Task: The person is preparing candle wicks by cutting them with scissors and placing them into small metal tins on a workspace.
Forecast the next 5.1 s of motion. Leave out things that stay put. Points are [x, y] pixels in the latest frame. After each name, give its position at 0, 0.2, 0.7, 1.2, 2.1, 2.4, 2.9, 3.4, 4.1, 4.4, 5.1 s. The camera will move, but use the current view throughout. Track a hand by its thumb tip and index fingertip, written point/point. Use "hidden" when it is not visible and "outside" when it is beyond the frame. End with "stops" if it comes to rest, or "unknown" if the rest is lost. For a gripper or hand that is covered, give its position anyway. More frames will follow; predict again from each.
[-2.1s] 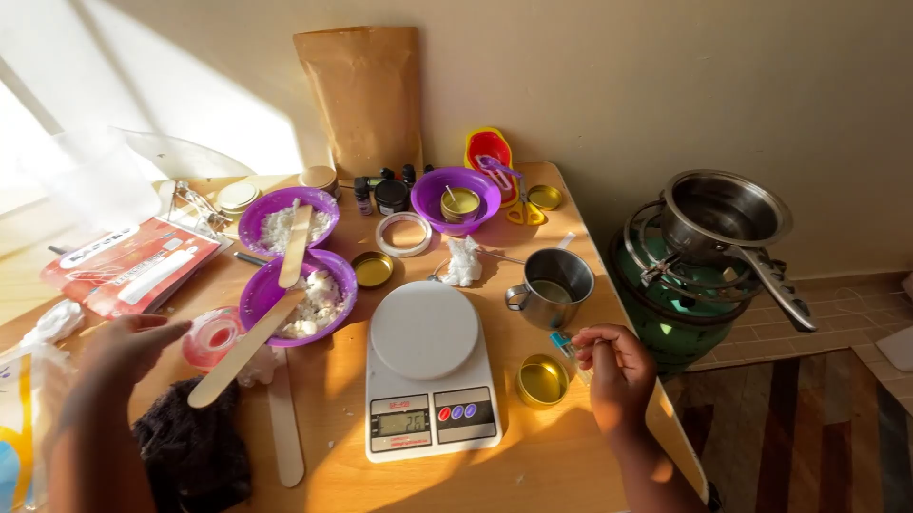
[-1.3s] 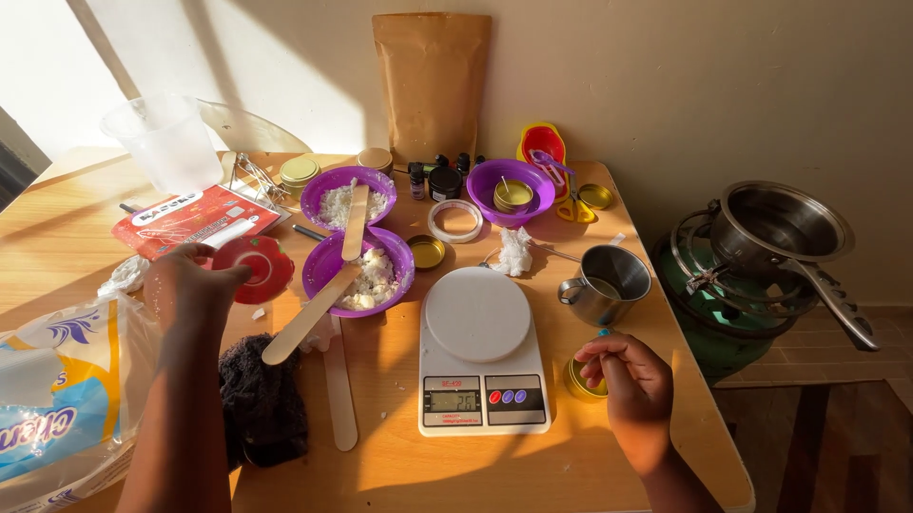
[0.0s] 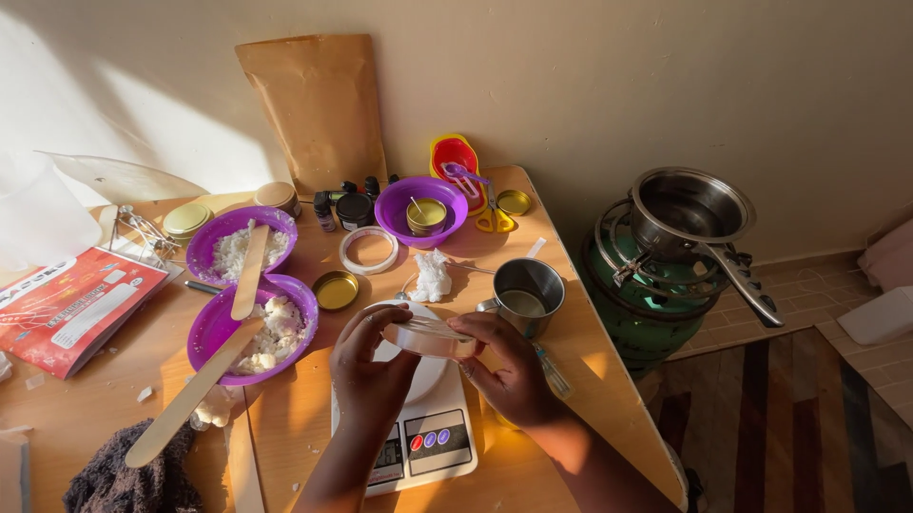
roll of clear tape with red label: [429, 338] [435, 342] [461, 353] [449, 348] [445, 336] [445, 337] [444, 342] [441, 380] [434, 365] [440, 359] [449, 386]
left hand: [414, 340]/[408, 317] [438, 339]/[415, 319] [470, 368]/[459, 338] [442, 362]/[447, 319] [454, 356]/[430, 309] [446, 355]/[429, 311] [437, 359]/[422, 313] [453, 357]/[460, 324] [423, 334]/[434, 339] [438, 337]/[446, 337] [463, 364]/[463, 352]
right hand: [461, 354]/[455, 324] [461, 359]/[457, 331] [499, 353]/[482, 329] [473, 367]/[474, 338] [467, 360]/[469, 363] [461, 373]/[469, 374] [448, 405]/[450, 398] [445, 339]/[447, 332] [549, 384]/[558, 365] [505, 367]/[511, 332] [462, 345]/[453, 343]

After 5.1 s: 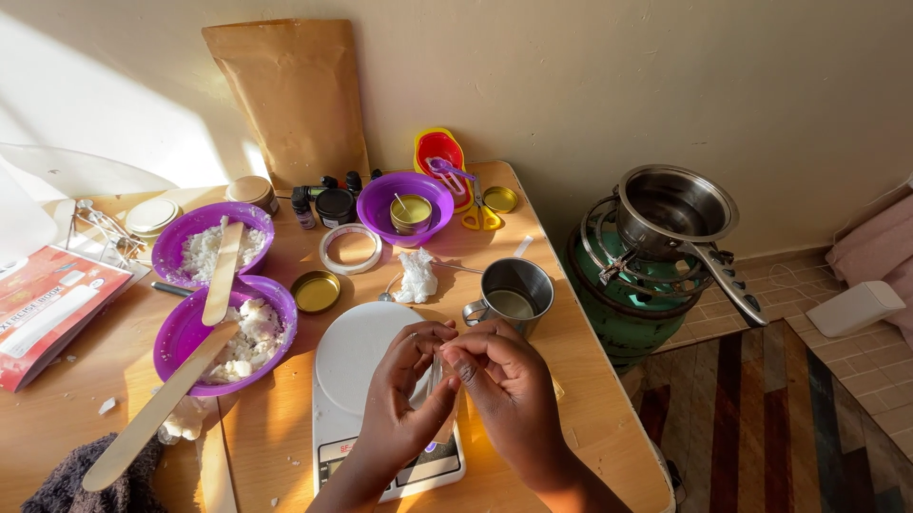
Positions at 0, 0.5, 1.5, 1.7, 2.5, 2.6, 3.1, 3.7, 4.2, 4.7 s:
roll of clear tape with red label: [439, 396] [446, 404] [434, 369] [429, 365] [415, 369] [416, 370] [410, 373] [421, 370] [396, 368] [426, 346]
yellow-handled scissors: [478, 212] [478, 212] [473, 213] [475, 215] [479, 220] [481, 222] [528, 205] [487, 310] [423, 299] [456, 283]
left hand: [455, 374]/[454, 359] [456, 371]/[451, 355] [430, 345]/[433, 343] [418, 340]/[420, 334] [420, 341]/[425, 335] [421, 342]/[426, 334] [408, 341]/[414, 337] [408, 339]/[411, 335] [381, 331]/[387, 332] [450, 376]/[421, 310]
right hand: [453, 353]/[444, 351] [459, 349]/[449, 349] [475, 218]/[485, 217] [478, 221]/[490, 219] [478, 227]/[483, 219] [478, 227]/[484, 220] [543, 203]/[543, 214] [463, 362]/[473, 324] [393, 341]/[412, 306] [429, 323]/[444, 286]

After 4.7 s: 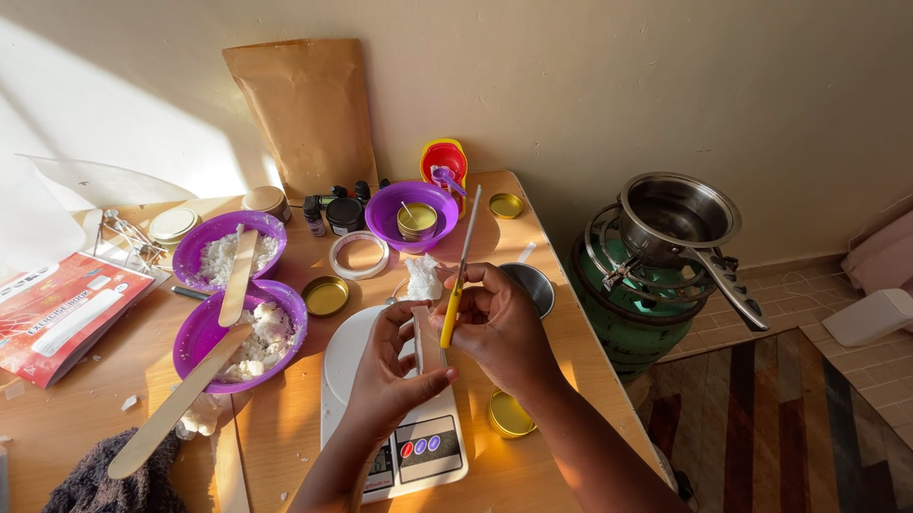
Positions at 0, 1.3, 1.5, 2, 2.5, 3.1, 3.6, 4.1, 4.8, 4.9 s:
roll of clear tape with red label: [428, 346] [414, 355] [413, 355] [407, 347] [407, 349] [404, 346] [355, 326] [326, 309] [370, 252] [369, 253]
yellow-handled scissors: [456, 285] [485, 350] [482, 347] [467, 337] [471, 338] [474, 333] [529, 299] [545, 370] stops
left hand: [451, 375]/[424, 312] [450, 390]/[437, 309] [447, 390]/[435, 309] [422, 369]/[420, 302] [424, 370]/[421, 309] [427, 365]/[418, 306] [344, 329]/[338, 271] [295, 300]/[309, 268] [383, 257]/[353, 230] [380, 250]/[351, 227]
right hand: [430, 323]/[445, 288] [521, 390]/[478, 335] [514, 397]/[477, 338] [499, 386]/[470, 343] [520, 371]/[473, 328] [524, 356]/[476, 322] [534, 351]/[507, 310] [570, 389]/[552, 370] [450, 361]/[444, 351] [452, 364]/[433, 342]

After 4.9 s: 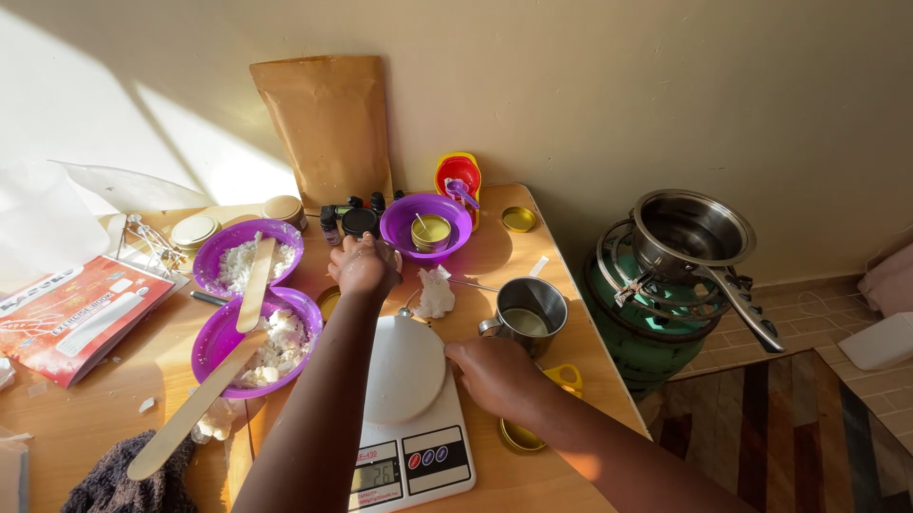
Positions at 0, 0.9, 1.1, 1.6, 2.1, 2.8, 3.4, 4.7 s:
small piece of clear tape: hidden [459, 336] [468, 340] [473, 339] [478, 343] stops
left hand: [395, 259]/[367, 236] [459, 344]/[460, 326] [469, 352]/[464, 332] [466, 350]/[465, 330] [473, 351]/[480, 335] [474, 352]/[479, 334] [476, 353]/[478, 338] [481, 353]/[477, 343]
right hand: [465, 375]/[447, 353] [471, 361]/[464, 347] [470, 348]/[473, 329] [482, 355]/[490, 336] [486, 355]/[489, 343] [483, 352]/[485, 339] stops

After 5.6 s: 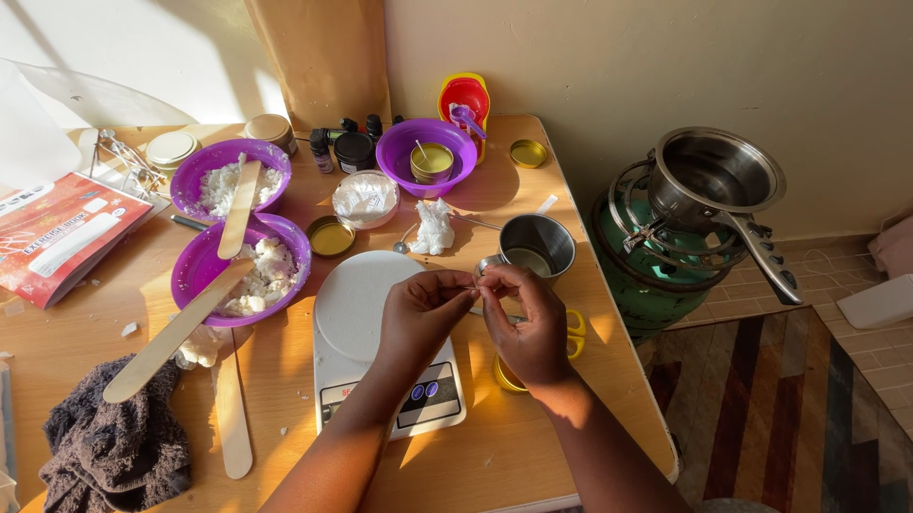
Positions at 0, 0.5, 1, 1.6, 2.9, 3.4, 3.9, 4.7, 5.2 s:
left hand: [481, 295]/[475, 281] [476, 292]/[475, 282] [476, 291]/[474, 288] [474, 289]/[476, 292] [480, 294]/[478, 293] [481, 294]/[482, 293] [483, 297]/[486, 300] [486, 293]/[487, 279] [477, 290]/[475, 274]
right hand: [485, 289]/[485, 266] [485, 291]/[485, 275] [481, 295]/[484, 266] [481, 297]/[485, 267] [492, 294]/[491, 277] [489, 294]/[491, 272] [487, 300]/[494, 280] [494, 296]/[506, 270] [495, 285]/[500, 268]

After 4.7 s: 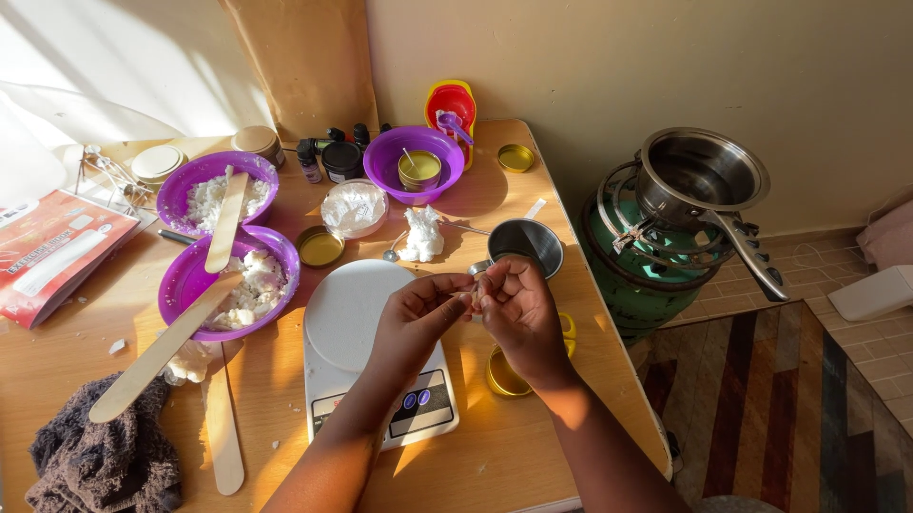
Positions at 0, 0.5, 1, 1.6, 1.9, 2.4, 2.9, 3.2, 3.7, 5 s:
empty gold metal tin: [506, 375] [506, 375] [506, 375] [506, 375] [506, 375] [506, 375] [506, 375] [506, 375] [506, 375] [498, 334]
small piece of clear tape: [475, 291] [474, 285] [465, 289] [471, 290] [471, 290] [466, 288] [469, 289] [469, 291] [470, 291] [523, 302]
left hand: [474, 298]/[475, 284] [464, 296]/[463, 279] [451, 282]/[462, 275] [470, 302]/[468, 287] [468, 296]/[467, 280] [462, 287]/[465, 286] [465, 286]/[469, 288] [475, 295]/[468, 291] [473, 290]/[470, 288] [492, 359]/[494, 293]
right hand: [482, 302]/[493, 275] [482, 291]/[487, 273] [477, 292]/[475, 280] [479, 290]/[476, 281] [480, 290]/[472, 282] [477, 288]/[466, 283] [479, 289]/[468, 283] [476, 290]/[468, 286] [478, 290]/[470, 288] [527, 322]/[534, 301]

